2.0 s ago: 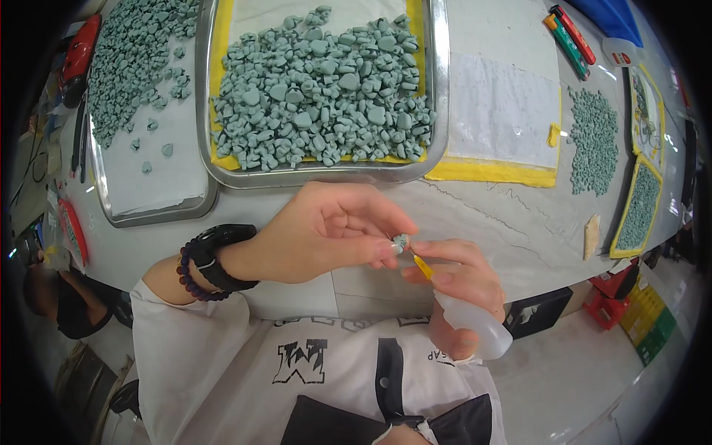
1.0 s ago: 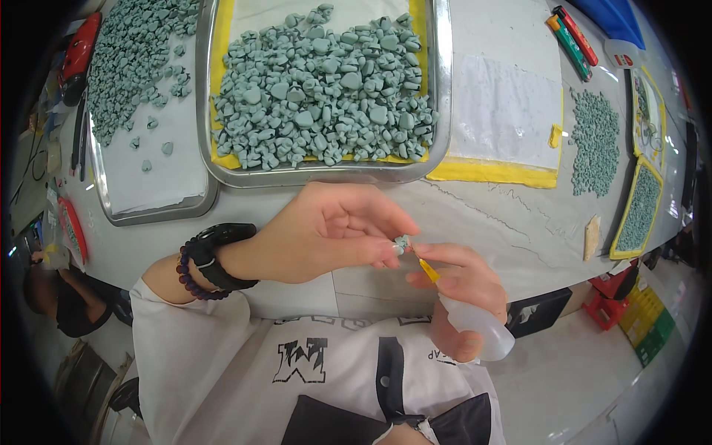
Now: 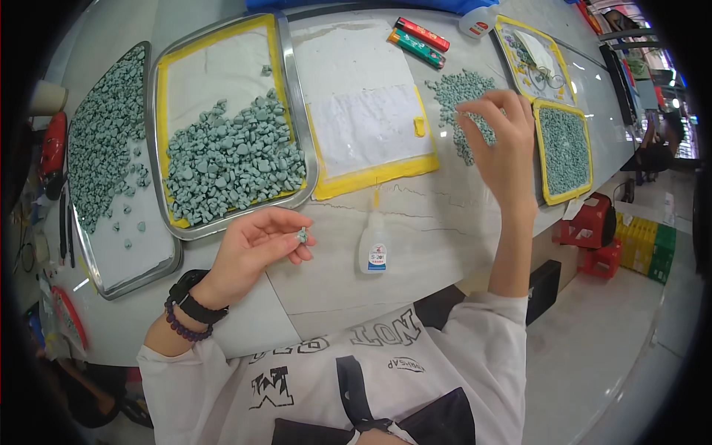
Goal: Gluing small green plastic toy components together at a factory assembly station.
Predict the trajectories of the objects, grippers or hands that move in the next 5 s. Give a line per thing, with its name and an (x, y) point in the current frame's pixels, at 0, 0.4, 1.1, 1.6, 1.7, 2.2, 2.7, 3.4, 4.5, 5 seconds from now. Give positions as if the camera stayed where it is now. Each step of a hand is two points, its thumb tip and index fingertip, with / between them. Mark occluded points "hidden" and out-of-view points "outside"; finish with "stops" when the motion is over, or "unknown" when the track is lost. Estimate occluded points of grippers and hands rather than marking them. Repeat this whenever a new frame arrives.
green plastic toy body: (301, 236) (305, 234) (319, 281) (315, 258) (314, 258) (318, 263) (321, 264) (319, 268) (315, 257) (315, 262)
tiny green plastic part: hidden hidden (330, 251) (324, 269) (321, 266) (321, 266) hidden hidden hidden hidden
left hand: (292, 238)/(306, 223) (295, 239)/(308, 222) (303, 287)/(330, 242) (306, 274)/(316, 246) (304, 274)/(315, 247) (304, 275)/(316, 253) (308, 278)/(320, 254) (305, 281)/(318, 263) (301, 267)/(317, 247) (302, 268)/(309, 255)
right hand: (467, 120)/(467, 108) (437, 86)/(439, 79) (336, 246)/(337, 240) (327, 264)/(329, 258) (326, 262)/(327, 255) (323, 265)/(324, 256) (326, 260)/(331, 257) (323, 274)/(329, 258) (334, 261)/(324, 253) (329, 265)/(324, 255)

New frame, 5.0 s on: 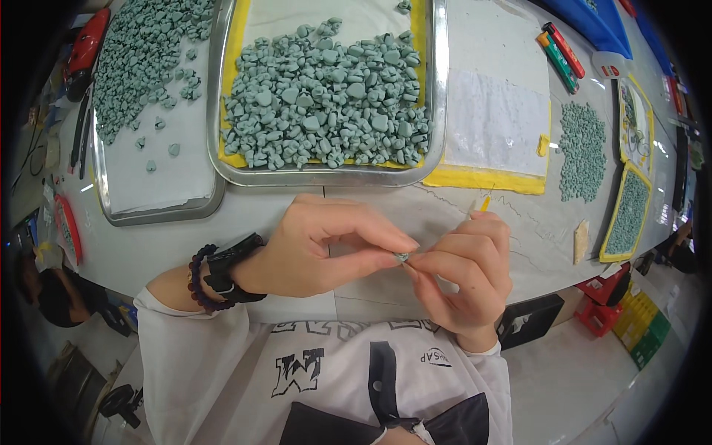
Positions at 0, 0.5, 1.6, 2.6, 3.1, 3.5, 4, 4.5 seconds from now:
white glue bottle with yellow nozzle: (477, 211) (477, 211) (477, 211) (477, 211) (477, 211) (477, 211) (472, 331) (463, 328)
green plastic toy body: (403, 7) (403, 7) (403, 7) (403, 7) (403, 7) (398, 98) (383, 249) (392, 252)
left hand: (380, 258)/(399, 249) (385, 260)/(397, 244) (376, 261)/(398, 250) (378, 261)/(400, 246) (245, 97)/(276, 53) (387, 2)/outside (375, 265)/(402, 248) (376, 263)/(396, 236)
right hand: (412, 263)/(421, 256) (411, 261)/(420, 248) (409, 265)/(415, 252) (409, 253)/(409, 251) (417, 283)/(426, 273) (507, 286)/(530, 270) (421, 373)/(445, 297) (463, 381)/(429, 290)

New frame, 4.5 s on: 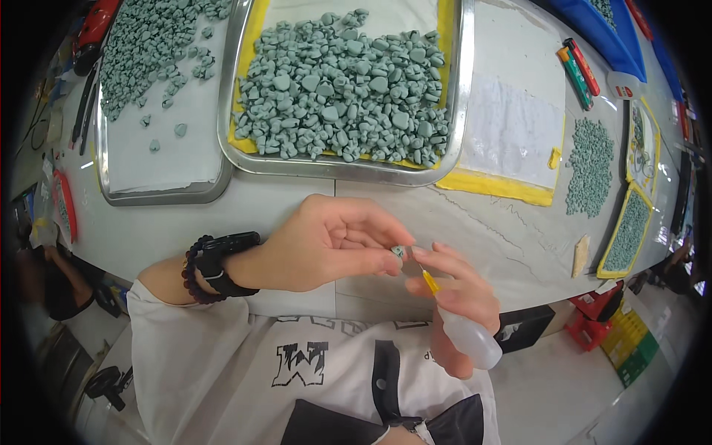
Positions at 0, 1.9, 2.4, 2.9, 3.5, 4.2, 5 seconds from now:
white glue bottle with yellow nozzle: (467, 334) (471, 326) (471, 246) stops
green plastic toy body: (398, 253) (399, 259) (373, 252) (375, 255) (375, 250) (384, 244) (387, 249)
tiny green plastic part: hidden hidden hidden hidden (563, 172) (512, 199) (393, 254)
left hand: (382, 263)/(404, 238) (385, 271)/(404, 247) (369, 267)/(388, 242) (370, 267)/(390, 246) (371, 263)/(392, 240) (375, 260)/(394, 230) (376, 265)/(391, 243)
right hand: (463, 386)/(435, 294) (463, 346)/(437, 290) (482, 240)/(483, 229) (570, 173)/(574, 171) (568, 184)/(573, 181) (517, 246)/(530, 246) (407, 266)/(406, 261)

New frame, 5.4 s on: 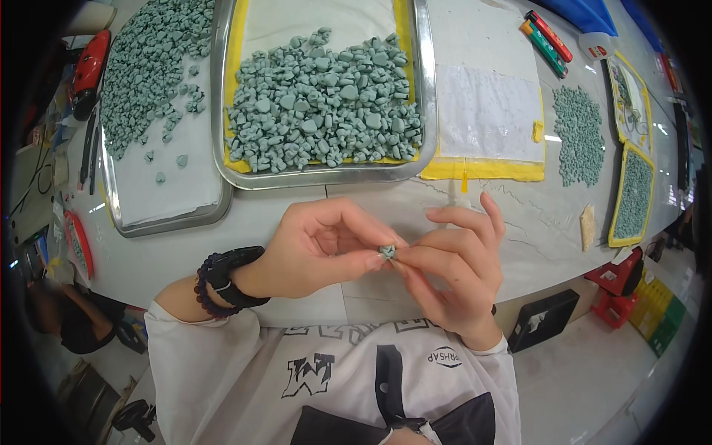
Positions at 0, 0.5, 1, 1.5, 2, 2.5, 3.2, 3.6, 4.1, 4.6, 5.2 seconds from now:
white glue bottle with yellow nozzle: (459, 202) (459, 202) (459, 202) (459, 202) (459, 202) (459, 202) (459, 202) (519, 294) (472, 319) (459, 309) (459, 310)
green plastic toy body: hidden hidden hidden hidden (319, 32) (331, 38) (377, 285) (389, 224) (393, 239) (398, 245) (396, 244)
left hand: (372, 260)/(380, 244) (372, 263)/(374, 251) (372, 262)/(377, 250) (368, 252)/(383, 238) (301, 226)/(310, 214) (308, 29)/(318, 22) (367, 296)/(384, 279) (380, 240)/(397, 208) (380, 250)/(396, 221) (379, 259)/(394, 229) (379, 259)/(394, 230)
right hand: (405, 260)/(405, 252) (404, 260)/(404, 254) (402, 260)/(404, 248) (404, 257)/(399, 244) (427, 293)/(426, 284) (465, 305)/(468, 298) (461, 274)/(481, 238) (441, 320)/(516, 252) (445, 376)/(482, 290) (454, 344)/(420, 275) (445, 332)/(417, 273)

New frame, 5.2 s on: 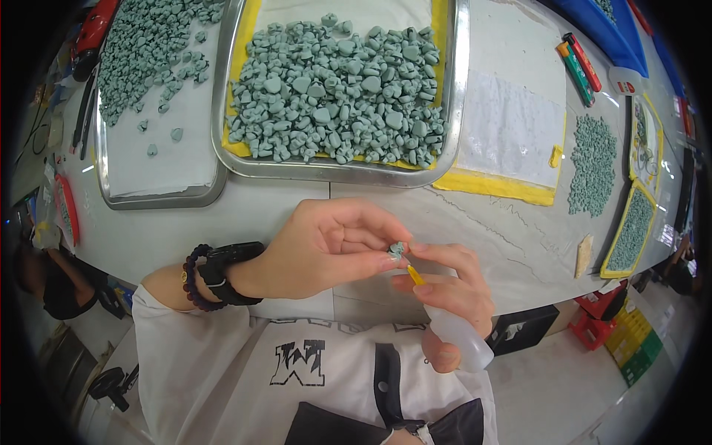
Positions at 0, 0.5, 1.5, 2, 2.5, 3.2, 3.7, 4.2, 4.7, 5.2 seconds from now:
white glue bottle with yellow nozzle: (457, 335) (458, 334) (477, 309) (465, 247) stops
green plastic toy body: (396, 249) (399, 250) (382, 248) (373, 240) (380, 244) stops
left hand: (377, 264)/(397, 237) (381, 263)/(401, 235) (374, 265)/(391, 238) (366, 253)/(383, 228) (369, 256)/(391, 232) stops
right hand: (439, 353)/(416, 287) (439, 351)/(419, 285) (446, 296)/(456, 261) (587, 197)/(595, 193) (580, 167)/(585, 162) (581, 182)/(587, 173) (582, 162)/(587, 160) (581, 155)/(586, 149) (580, 164)/(581, 156) (580, 169)/(582, 166)

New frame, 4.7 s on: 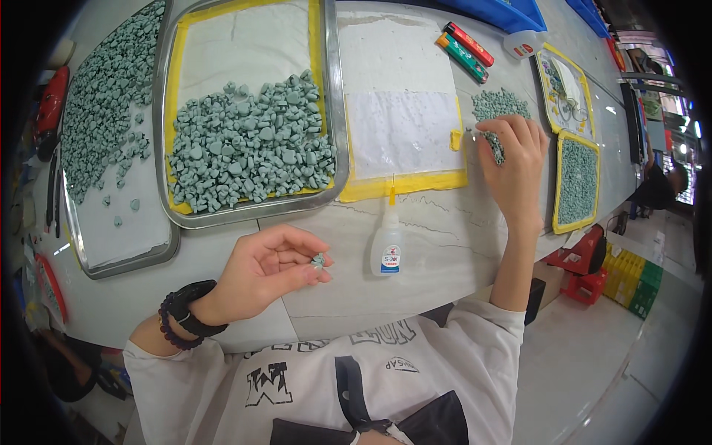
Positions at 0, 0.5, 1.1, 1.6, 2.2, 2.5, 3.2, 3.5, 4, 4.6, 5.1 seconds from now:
tiny green plastic part: hidden hidden hidden (473, 138) (441, 188) (333, 273) (327, 268) (327, 272) hidden hidden hidden
right hand: (487, 138)/(484, 131) (488, 143)/(487, 140) (478, 143)/(484, 143) (485, 145)/(486, 140) (446, 202)/(449, 197) (354, 270)/(344, 268) (346, 269)/(336, 264) (345, 270)/(336, 262) (343, 272)/(333, 263) (377, 307)/(378, 302) (414, 264)/(433, 235)

